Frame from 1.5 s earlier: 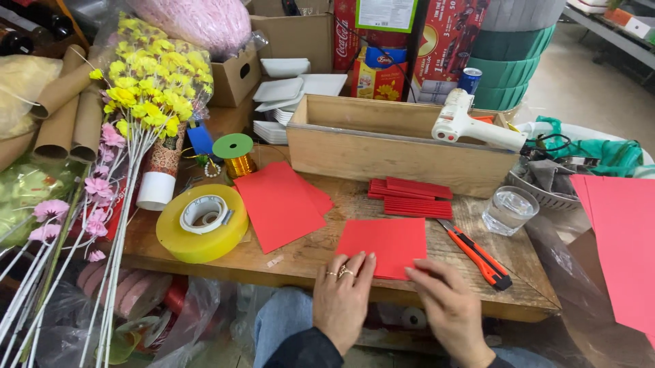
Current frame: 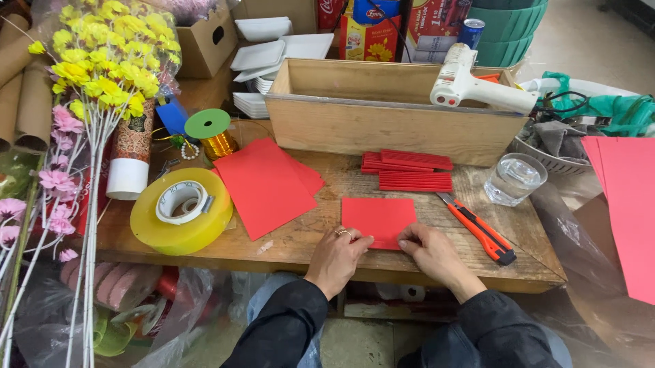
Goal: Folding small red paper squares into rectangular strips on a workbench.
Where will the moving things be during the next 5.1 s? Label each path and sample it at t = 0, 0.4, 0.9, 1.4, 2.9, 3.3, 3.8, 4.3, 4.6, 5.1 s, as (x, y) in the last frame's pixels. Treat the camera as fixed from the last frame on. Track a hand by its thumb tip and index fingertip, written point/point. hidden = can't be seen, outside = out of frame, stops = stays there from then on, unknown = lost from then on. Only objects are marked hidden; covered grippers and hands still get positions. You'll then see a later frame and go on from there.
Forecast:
red paper square with pleated edge: (379, 223) (377, 223) (377, 223) (381, 224) (382, 223) (382, 222) (370, 227) (356, 233) (368, 232) (377, 233)
left hand: (366, 248)/(372, 245) (368, 249)/(370, 246) (371, 253)/(370, 245) (413, 288)/(387, 245) (425, 292)/(407, 244) (371, 298)/(345, 241) unknown
right hand: (401, 244)/(399, 241) (401, 243)/(399, 239) (401, 246)/(400, 242) (405, 246)/(405, 243) (422, 265)/(421, 246) (422, 265)/(420, 244) (381, 265)/(374, 245) (376, 284)/(385, 276) (399, 267)/(408, 249) (418, 255)/(423, 238)

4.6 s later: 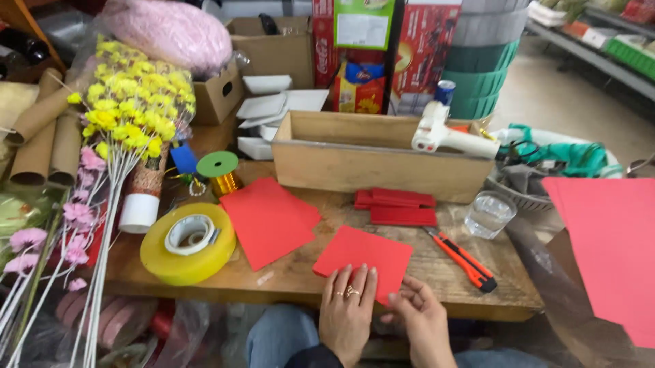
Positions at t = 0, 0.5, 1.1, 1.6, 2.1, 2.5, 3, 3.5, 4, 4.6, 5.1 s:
left hand: (366, 293)/(372, 271) (356, 290)/(361, 276) (353, 288)/(363, 280) (357, 280)/(361, 279) (358, 282)/(360, 277) (357, 283)/(361, 278) (375, 302)/(364, 273) (381, 318)/(367, 276) (378, 318)/(367, 276) (385, 325)/(370, 274) (368, 327)/(356, 273)
right hand: (392, 295)/(400, 279) (409, 285)/(413, 270) (392, 290)/(391, 285) (392, 279)/(390, 275) (393, 277)/(393, 273) (393, 278)/(393, 274) (393, 279)/(394, 277) (417, 282)/(409, 267) (398, 299)/(394, 274) (390, 300)/(388, 276) (391, 299)/(388, 274)

